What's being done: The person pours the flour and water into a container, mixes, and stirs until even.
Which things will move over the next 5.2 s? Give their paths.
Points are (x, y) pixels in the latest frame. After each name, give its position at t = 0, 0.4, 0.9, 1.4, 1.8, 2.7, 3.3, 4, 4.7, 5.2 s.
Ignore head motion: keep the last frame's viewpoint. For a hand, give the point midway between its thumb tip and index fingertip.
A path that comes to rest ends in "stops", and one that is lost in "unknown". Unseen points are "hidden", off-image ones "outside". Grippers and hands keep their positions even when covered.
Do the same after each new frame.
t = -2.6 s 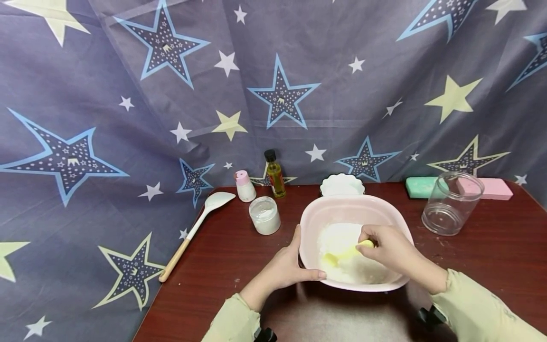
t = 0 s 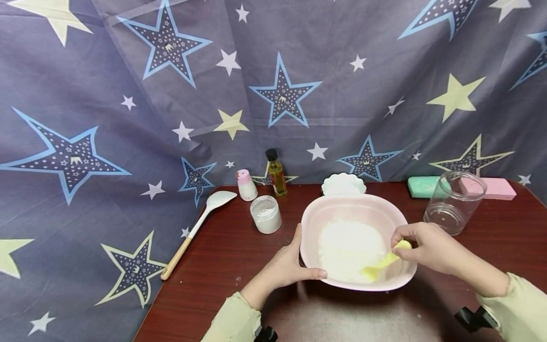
small yellow plastic spoon: (386, 261) (365, 261) (349, 251) (348, 238) (361, 228) (393, 238) (390, 257) (360, 256) (347, 238) (355, 227)
right hand: (388, 250) (370, 253) (356, 246) (354, 235) (364, 227) (394, 233) (385, 245) (360, 247) (350, 229) (358, 219)

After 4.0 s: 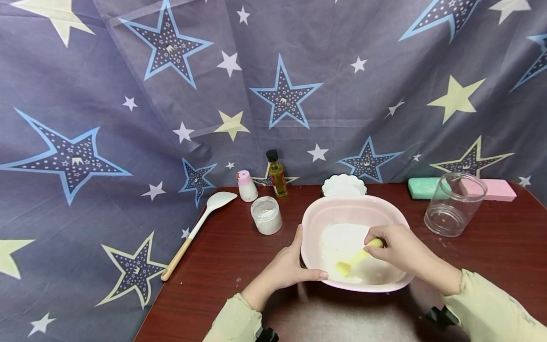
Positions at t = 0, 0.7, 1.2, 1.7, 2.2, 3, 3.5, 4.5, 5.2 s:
small yellow plastic spoon: (360, 257) (348, 240) (356, 228) (378, 226) (393, 232) (393, 253) (369, 259) (359, 241) (390, 231)
right hand: (360, 248) (350, 230) (358, 220) (378, 217) (394, 221) (388, 238) (367, 246) (363, 233) (391, 224)

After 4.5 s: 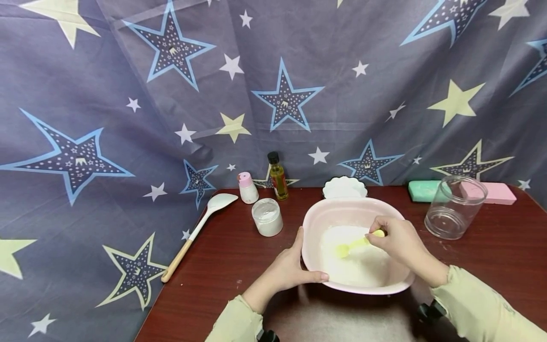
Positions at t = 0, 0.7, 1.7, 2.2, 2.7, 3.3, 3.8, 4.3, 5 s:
small yellow plastic spoon: (360, 243) (390, 233) (383, 253) (363, 260) (349, 250) (364, 229) (386, 233) (399, 246) (386, 263)
right hand: (364, 235) (391, 226) (379, 244) (363, 252) (351, 243) (368, 227) (387, 228) (398, 239) (385, 251)

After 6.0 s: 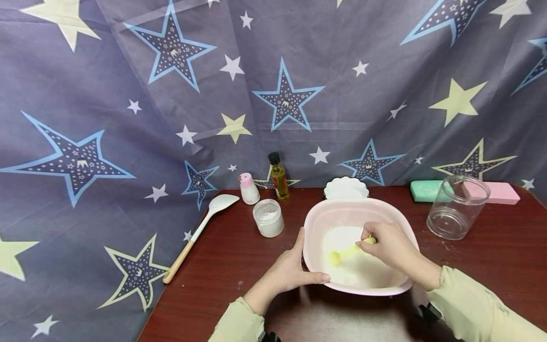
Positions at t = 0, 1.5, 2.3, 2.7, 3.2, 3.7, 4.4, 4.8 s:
small yellow plastic spoon: (352, 251) (396, 240) (397, 262) (371, 264) (355, 254) (357, 239) (382, 232) (397, 236)
right hand: (355, 242) (398, 234) (393, 252) (372, 254) (358, 246) (362, 234) (385, 229) (399, 230)

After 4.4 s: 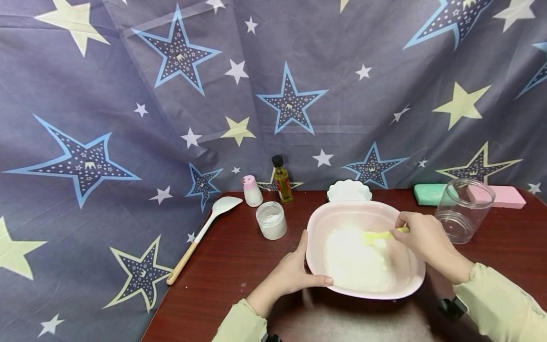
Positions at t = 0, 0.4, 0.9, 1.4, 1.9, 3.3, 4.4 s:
small yellow plastic spoon: (385, 235) (400, 238) (408, 252) (404, 260) (384, 268) (363, 240) (401, 244)
right hand: (388, 231) (402, 233) (407, 242) (399, 251) (382, 258) (367, 235) (399, 235)

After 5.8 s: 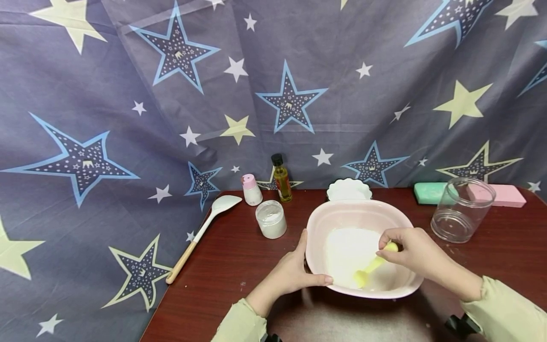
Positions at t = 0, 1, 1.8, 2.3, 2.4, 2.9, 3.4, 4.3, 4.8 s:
small yellow plastic spoon: (377, 263) (355, 245) (382, 232) (398, 237) (400, 239) (405, 254) (387, 263) (354, 249) (359, 235)
right hand: (373, 251) (357, 238) (384, 227) (393, 229) (395, 230) (398, 242) (382, 250) (354, 238) (360, 229)

